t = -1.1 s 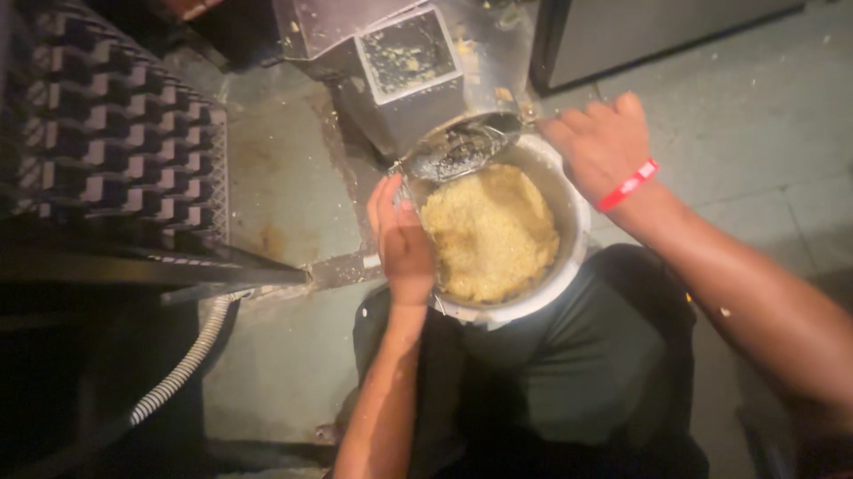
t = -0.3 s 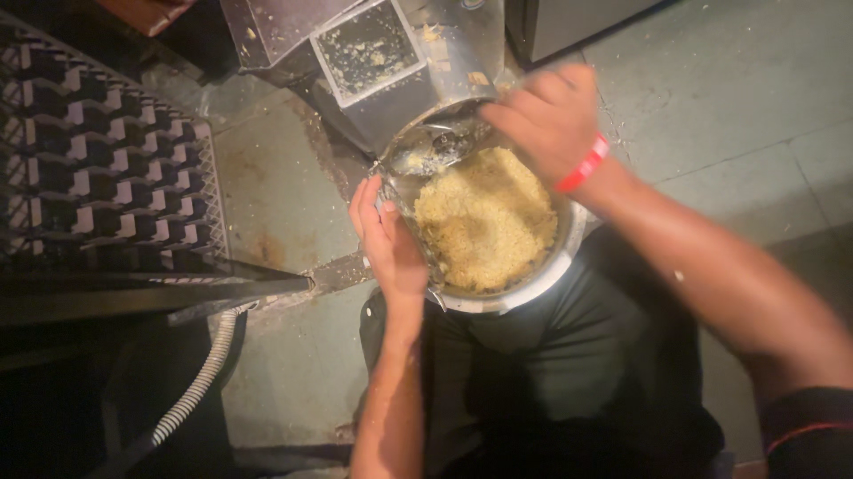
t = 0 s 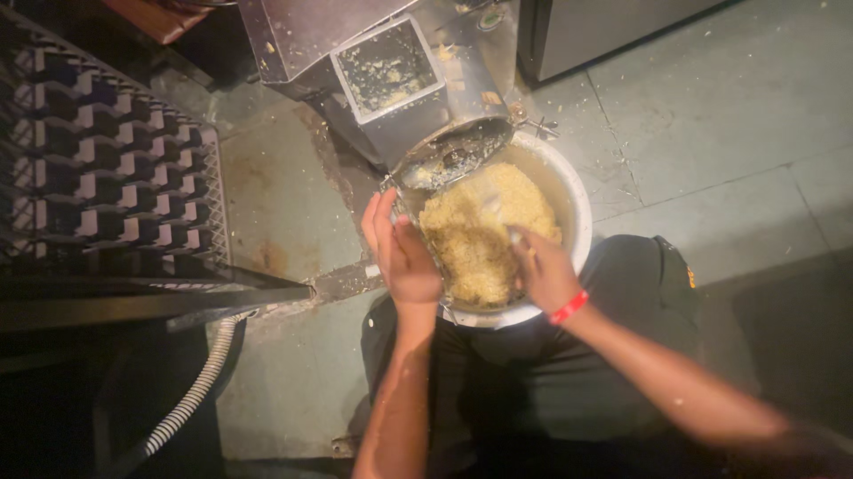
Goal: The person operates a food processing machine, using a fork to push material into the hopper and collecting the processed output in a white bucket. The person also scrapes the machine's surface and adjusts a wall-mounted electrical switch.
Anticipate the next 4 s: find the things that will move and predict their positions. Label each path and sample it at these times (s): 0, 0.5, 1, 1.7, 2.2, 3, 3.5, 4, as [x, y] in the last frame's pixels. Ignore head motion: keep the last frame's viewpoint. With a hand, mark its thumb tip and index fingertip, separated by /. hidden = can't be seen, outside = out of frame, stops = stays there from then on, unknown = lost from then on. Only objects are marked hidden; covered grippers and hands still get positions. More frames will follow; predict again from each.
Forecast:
round hinged metal machine cover: [414, 243] [423, 245] [410, 244] [444, 233] [456, 162] stops
metal fork: [504, 217] [484, 189] [467, 165] [522, 278] hidden hidden hidden outside
metal wing-nut latch: [544, 128] [544, 128] [544, 128] [544, 128] [529, 125] [525, 143] [518, 145] [534, 142]
left hand: [401, 218]/[393, 192] [401, 221]/[392, 193] [396, 220]/[389, 193] [434, 210]/[420, 178] [521, 176]/[501, 127] [538, 187]/[497, 123] [418, 67]/[421, 66] outside
right hand: [519, 253]/[512, 234] [452, 208]/[443, 182] [479, 180]/[471, 164] [558, 298]/[539, 286] [553, 112]/[538, 115] [553, 182]/[549, 157] [521, 171]/[536, 143] [544, 158]/[534, 162]

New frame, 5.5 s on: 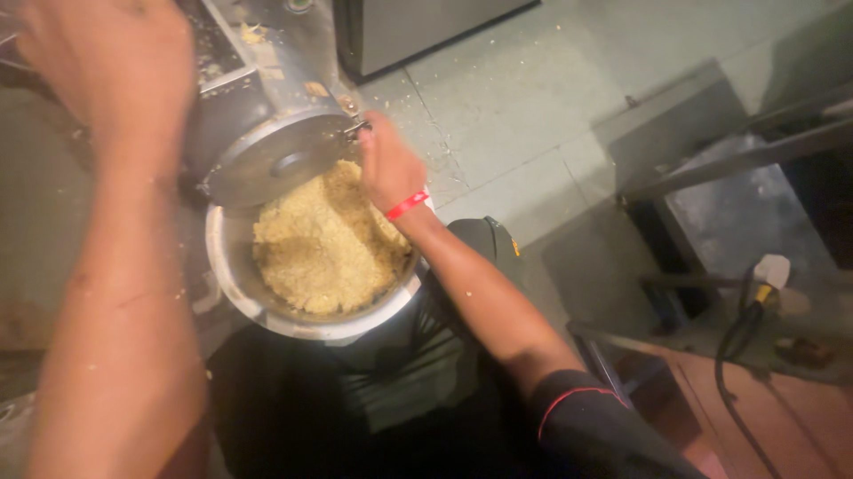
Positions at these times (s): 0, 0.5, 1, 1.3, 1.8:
metal wing-nut latch: [360, 128] [355, 130] [340, 129] [345, 139] [341, 144]
left hand: [137, 14]/outside [141, 20]/[133, 15] [165, 9]/[156, 20] outside outside

